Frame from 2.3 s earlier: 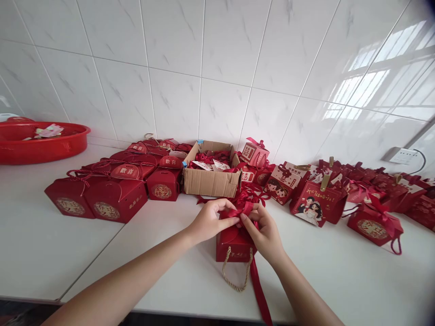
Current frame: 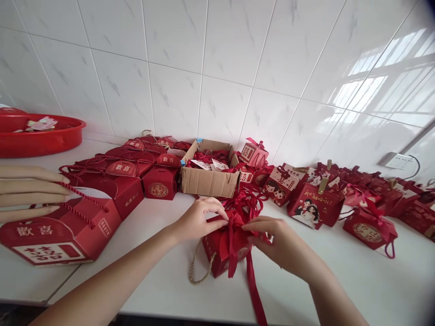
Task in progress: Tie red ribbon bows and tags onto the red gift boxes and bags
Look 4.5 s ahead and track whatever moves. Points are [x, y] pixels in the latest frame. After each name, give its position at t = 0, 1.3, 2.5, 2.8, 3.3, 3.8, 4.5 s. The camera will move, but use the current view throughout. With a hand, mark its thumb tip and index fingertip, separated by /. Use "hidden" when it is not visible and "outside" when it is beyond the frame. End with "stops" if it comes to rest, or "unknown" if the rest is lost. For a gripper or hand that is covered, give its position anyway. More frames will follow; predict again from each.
left hand: [228, 223]/[227, 224] [226, 217]/[223, 225] [222, 220]/[212, 222] [229, 219]/[216, 221] [238, 224]/[230, 227] [236, 230]/[217, 228] [237, 231]/[221, 232]
right hand: [250, 238]/[237, 230] [240, 229]/[223, 239] [240, 231]/[225, 240] [244, 222]/[231, 225] [243, 217]/[238, 205] [242, 213]/[244, 204] [241, 219]/[240, 210]

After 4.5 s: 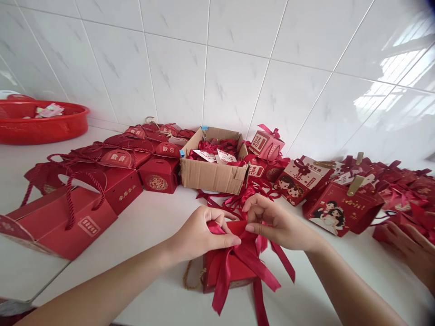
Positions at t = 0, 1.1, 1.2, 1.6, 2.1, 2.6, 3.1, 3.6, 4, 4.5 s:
red gift box with gold rope handle: [230, 261] [227, 260] [226, 260] [227, 261] [227, 266] [226, 269] [227, 268] [229, 270] [232, 273] [248, 285]
red satin ribbon bow: [238, 240] [226, 240] [225, 240] [226, 240] [231, 250] [228, 253] [228, 252] [232, 255] [234, 260] [247, 268]
left hand: [242, 242]/[221, 240] [228, 224]/[213, 226] [227, 222]/[214, 224] [227, 219]/[212, 224] [225, 201]/[235, 218] [220, 195]/[227, 213] [222, 195]/[227, 213] [215, 193]/[226, 211] [215, 193]/[223, 213] [215, 197]/[218, 215]
right hand: [247, 226]/[246, 215] [228, 240]/[230, 243] [226, 241]/[230, 243] [230, 243]/[233, 246] [242, 239]/[241, 245] [235, 261]/[231, 259] [233, 257]/[230, 256] [239, 260]/[234, 259] [239, 266]/[239, 266] [251, 277]/[254, 276]

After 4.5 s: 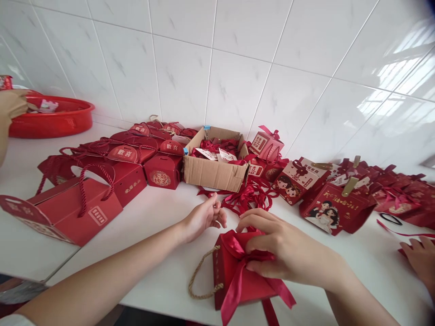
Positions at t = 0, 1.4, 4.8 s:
red gift box with gold rope handle: [245, 272] [265, 277] [390, 248]
red satin ribbon bow: [244, 257] [274, 263] hidden
left hand: [216, 193]/[218, 210] [220, 196]/[218, 212] [184, 253]/[154, 209]
right hand: [248, 265]/[250, 264] [275, 263]/[275, 266] [231, 210]/[230, 205]

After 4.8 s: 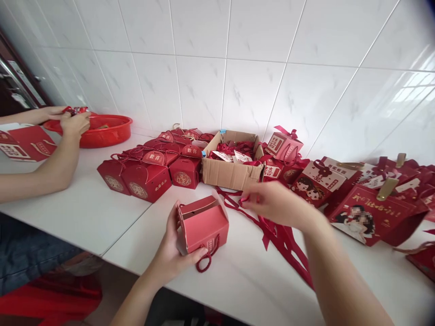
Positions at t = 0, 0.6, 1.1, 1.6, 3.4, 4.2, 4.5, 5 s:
red gift box with red cord handle: [203, 225] [212, 217] [225, 208] [221, 204] [221, 204] [221, 207] stops
long red satin ribbon: [246, 200] [242, 206] [246, 208] [268, 172] [293, 151] [263, 193] [256, 202] [254, 203]
left hand: [203, 243]/[178, 203] [185, 222]/[190, 206] [220, 199]/[222, 201] unknown
right hand: [246, 208]/[245, 203] [245, 213]/[245, 212] [243, 213]/[246, 211] [273, 167]/[269, 171] unknown

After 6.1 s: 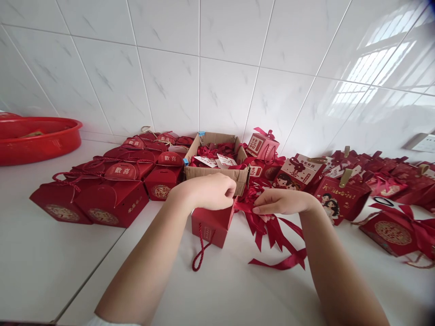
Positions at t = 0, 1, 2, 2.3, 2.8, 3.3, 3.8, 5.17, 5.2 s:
long red satin ribbon: [247, 209] [244, 154] [228, 186] [225, 188] [225, 188] [223, 189] [221, 190] [198, 180] [196, 178]
left hand: [228, 203]/[224, 204] [218, 147]/[219, 158] [204, 198]/[194, 202] [202, 195]/[198, 200] [208, 195]/[209, 191] [207, 196]/[208, 191] [206, 196]/[207, 193] [160, 124]/[161, 124] [155, 123]/[155, 123]
right hand: [253, 213]/[269, 222] [255, 166]/[233, 171] [231, 177]/[230, 191] [230, 179]/[226, 189] [225, 180]/[225, 190] [222, 180]/[221, 188] [221, 181]/[219, 192] [251, 196]/[243, 197] [252, 202]/[245, 202]

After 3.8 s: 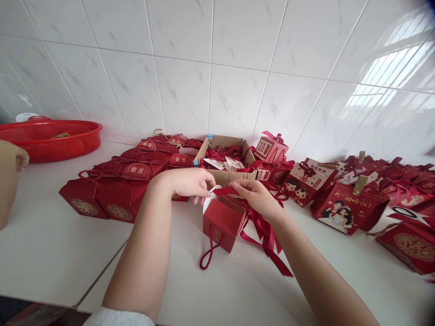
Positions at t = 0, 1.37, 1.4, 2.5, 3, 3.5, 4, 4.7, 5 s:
red gift box with red cord handle: [224, 222] [226, 223] [226, 223] [226, 223] [232, 227] [234, 229] stops
long red satin ribbon: [230, 191] [208, 180] [207, 179] [206, 179] [220, 167] [227, 168] [232, 172] stops
left hand: [216, 197]/[216, 194] [176, 128]/[177, 127] [171, 127]/[172, 126] [204, 133]/[205, 137] [223, 148]/[225, 133] [233, 146]/[232, 132] [245, 147]/[248, 133] [246, 146]/[240, 134] [246, 142]/[240, 136]
right hand: [230, 183]/[228, 193] [259, 198]/[251, 199] [260, 204]/[253, 205] [290, 169]/[284, 178] [329, 144]/[289, 161] [288, 160]/[295, 157] [306, 153]/[287, 159] [312, 150]/[297, 154] [307, 152]/[294, 154]

